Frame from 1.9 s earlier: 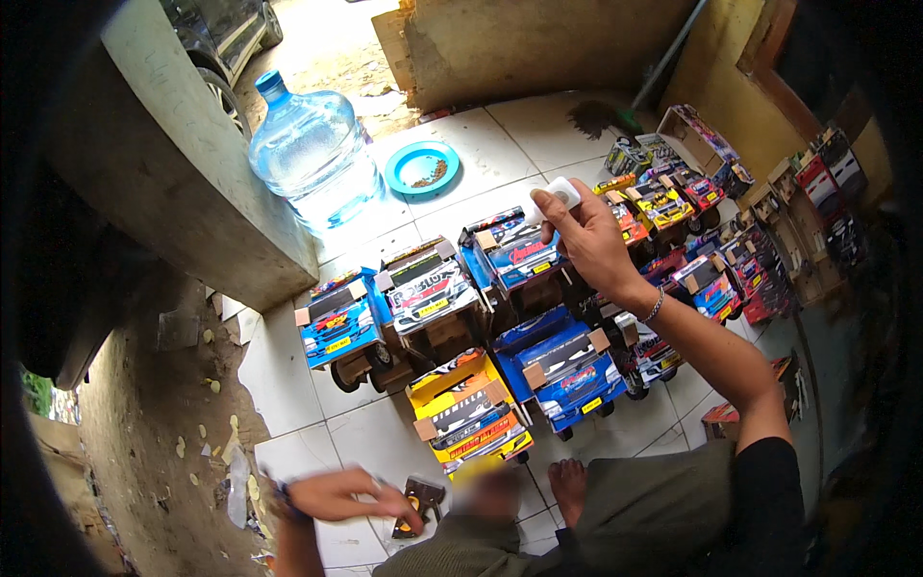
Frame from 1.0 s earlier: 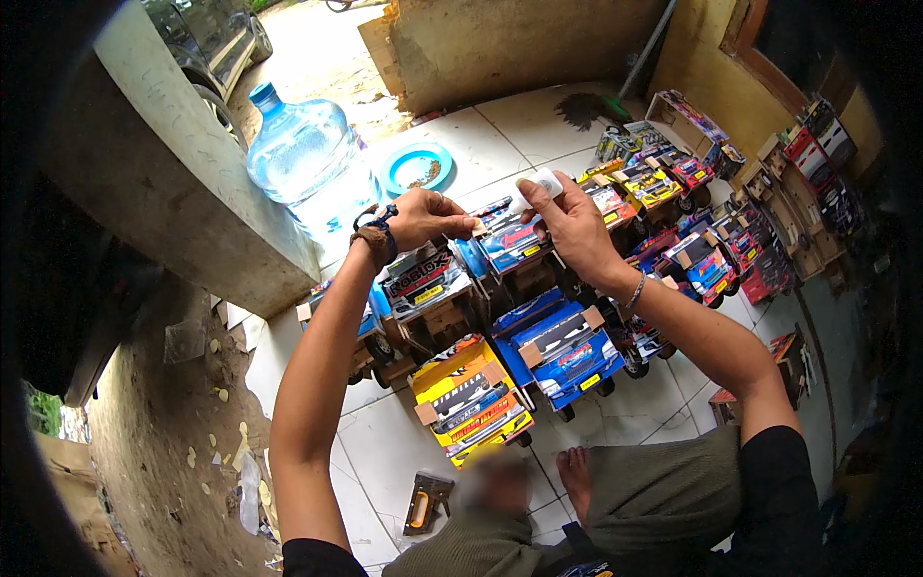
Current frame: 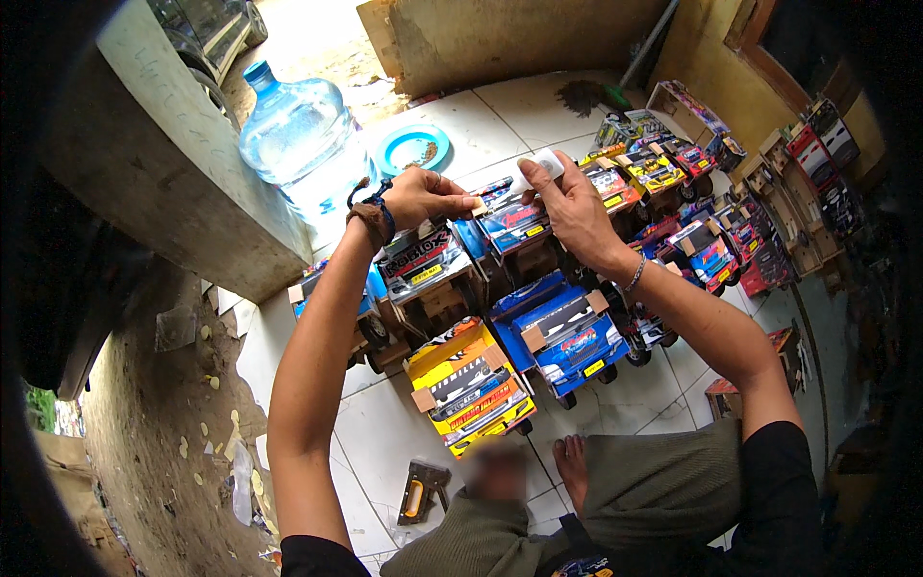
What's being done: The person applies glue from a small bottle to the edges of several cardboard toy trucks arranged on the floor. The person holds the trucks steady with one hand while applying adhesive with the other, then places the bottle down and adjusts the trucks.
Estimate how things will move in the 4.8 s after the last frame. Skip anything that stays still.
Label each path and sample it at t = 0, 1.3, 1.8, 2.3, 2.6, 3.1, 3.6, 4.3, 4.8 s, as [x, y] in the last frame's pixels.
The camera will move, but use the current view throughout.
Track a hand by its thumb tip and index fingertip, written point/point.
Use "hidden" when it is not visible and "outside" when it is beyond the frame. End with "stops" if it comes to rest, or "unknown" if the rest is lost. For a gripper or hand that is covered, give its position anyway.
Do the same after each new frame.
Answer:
small white glue bottle: [537, 170] [543, 164] [580, 152] [541, 65] outside outside outside [429, 182] [426, 183]
left hand: [475, 203]/[466, 208] [473, 201]/[465, 204] [555, 173]/[556, 131] [540, 89]/[514, 31] outside outside outside [441, 186]/[433, 171] [437, 186]/[429, 170]
right hand: [527, 167]/[527, 176] [537, 159]/[533, 169] [585, 142]/[557, 151] [706, 124]/[624, 140] [674, 153]/[618, 170] [621, 188]/[598, 203] [604, 228]/[596, 229] [608, 283]/[604, 267] [599, 279]/[594, 269]

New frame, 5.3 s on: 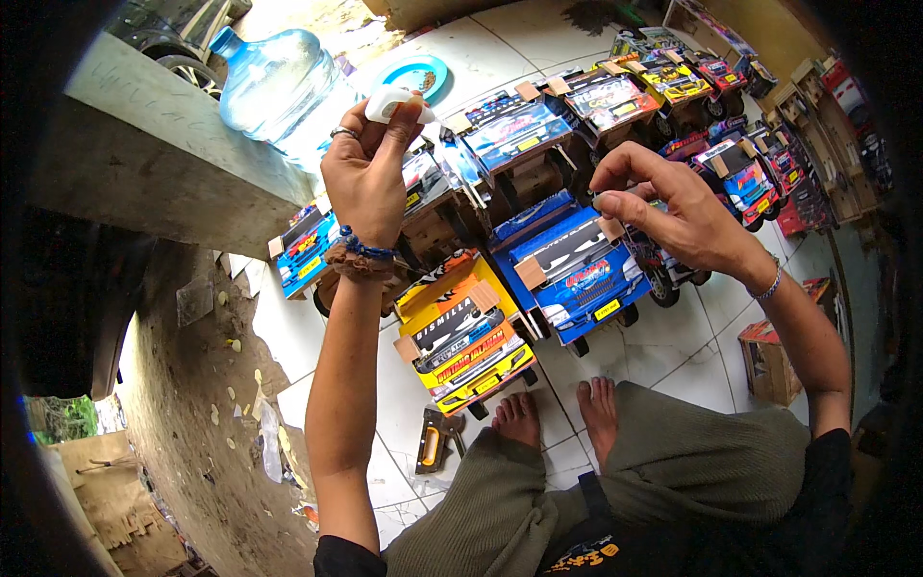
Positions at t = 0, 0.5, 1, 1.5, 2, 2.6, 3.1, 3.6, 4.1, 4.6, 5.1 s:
small white glue bottle: [395, 105] [395, 104] [393, 104] [396, 102] [399, 101] [381, 96] [413, 93] [418, 92] [416, 96] [417, 96] [407, 102]
left hand: [406, 109]/[398, 93] [407, 108]/[398, 91] [404, 108]/[393, 90] [408, 106]/[395, 88] [410, 106]/[397, 88] [395, 100]/[382, 81] [426, 99]/[414, 80] [432, 99]/[421, 82] [428, 106]/[417, 84] [429, 108]/[414, 84] [418, 111]/[406, 89]

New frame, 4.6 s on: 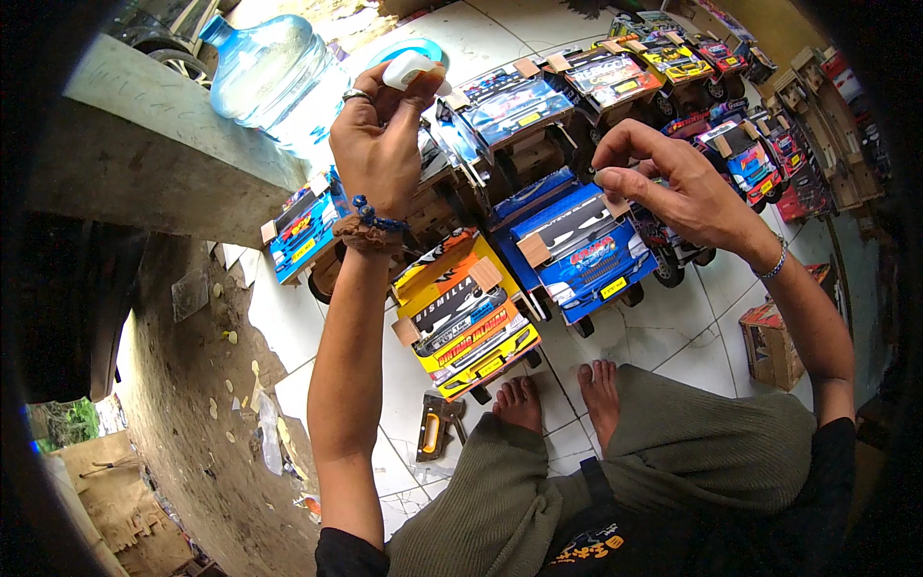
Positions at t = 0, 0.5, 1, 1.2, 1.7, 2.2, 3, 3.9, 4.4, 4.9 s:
small white glue bottle: [412, 72] [403, 79] [381, 51] [374, 57] [421, 45] [487, 48] [484, 57] stops
left hand: [425, 83]/[410, 61] [414, 87]/[402, 66] [407, 74]/[377, 34] [395, 86]/[349, 36] [408, 116]/[318, 67] [377, 366]/[365, 365] [553, 397]/[545, 374] stops
right hand: [608, 177]/[605, 170] [607, 177]/[605, 169] [488, 85]/[467, 44] [400, 101]/[390, 58] [395, 59]/[399, 52] [472, 45]/[464, 57] [470, 50]/[457, 69] stops

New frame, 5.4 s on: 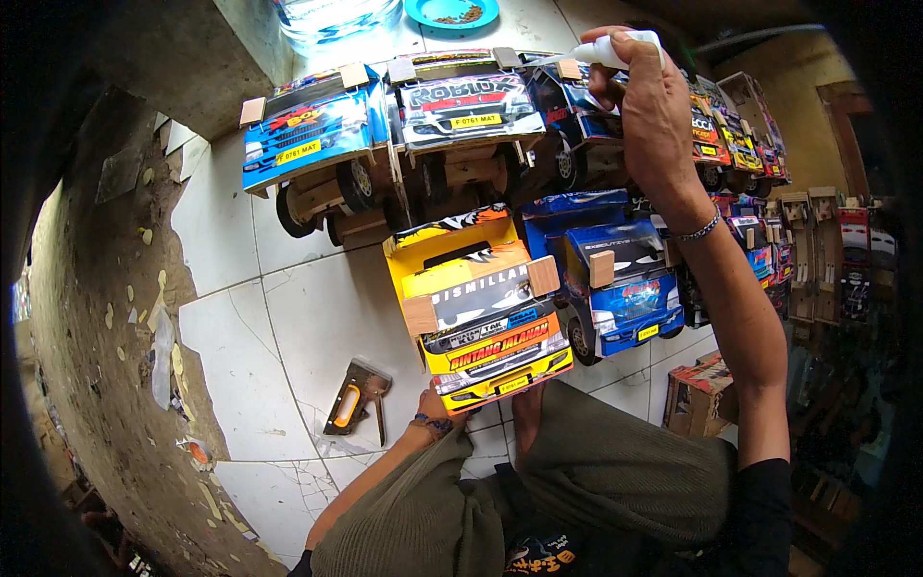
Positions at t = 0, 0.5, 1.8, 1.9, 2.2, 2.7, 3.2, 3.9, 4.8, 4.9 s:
small white glue bottle: [623, 50] [612, 47] [596, 35] [598, 35] [620, 39] [645, 27] [617, 26] [593, 33] stops
right hand: [627, 40]/[586, 46] [606, 39]/[569, 45] [584, 18]/[562, 39] [585, 19]/[563, 38] [623, 33]/[585, 21] [657, 26]/[611, 24] [621, 6]/[590, 28] [581, 23]/[570, 38] [581, 11]/[584, 37] [581, 9]/[584, 36]

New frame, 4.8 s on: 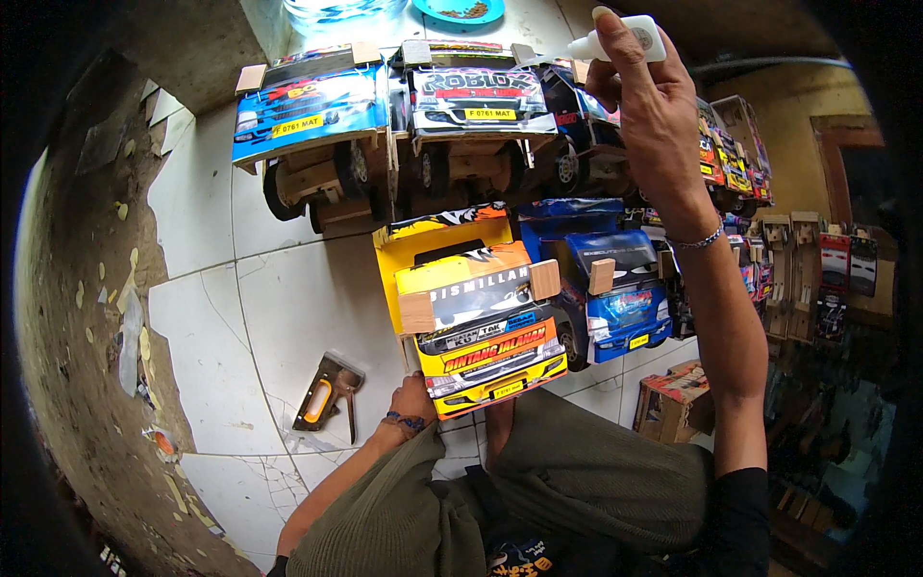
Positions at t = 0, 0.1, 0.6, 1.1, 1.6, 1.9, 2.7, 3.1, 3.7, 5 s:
small white glue bottle: [623, 40] [624, 40] [628, 37] [621, 37] [622, 19] [557, 12] [535, 5] [551, 12] [564, 19] outside
left hand: [447, 393]/[436, 381] [446, 392]/[437, 381] [445, 393]/[435, 379] [445, 393]/[435, 381] [450, 389]/[441, 380] [452, 384]/[447, 371] [453, 384]/[449, 375] [454, 382]/[450, 380] stops
right hand: [610, 21]/[607, 45] [610, 18]/[607, 45] [613, 16]/[607, 41] [604, 21]/[597, 42] outside/[598, 20] outside/[528, 11] outside/[516, 10] outside/[529, 16] [543, 2]/[541, 21] outside

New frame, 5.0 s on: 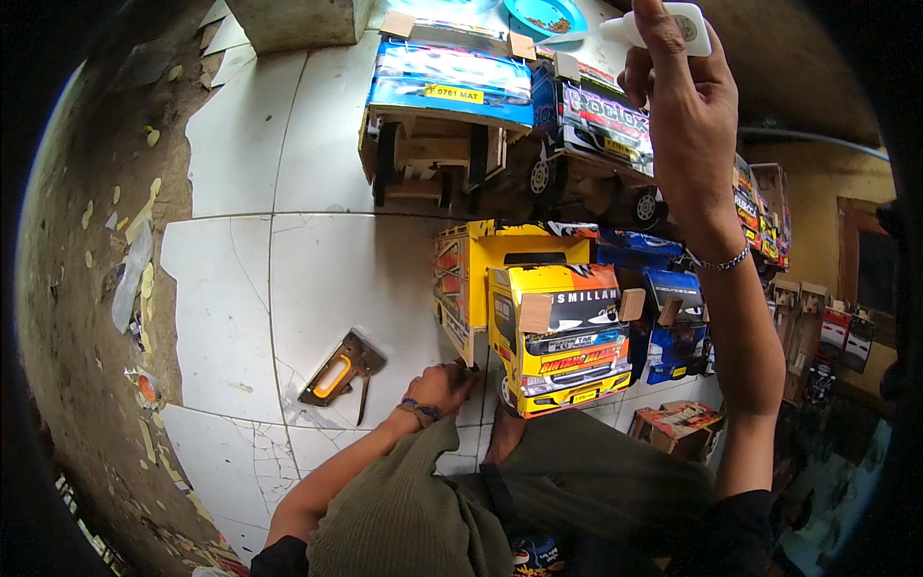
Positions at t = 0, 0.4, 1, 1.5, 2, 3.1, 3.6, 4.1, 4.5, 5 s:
small white glue bottle: [663, 29] [626, 22] [641, 36] [621, 19] outside outside outside outside outside outside
right hand: [652, 4]/[636, 23] outside/[593, 14] [626, 14]/[613, 28] outside/[586, 10] outside outside outside outside outside outside

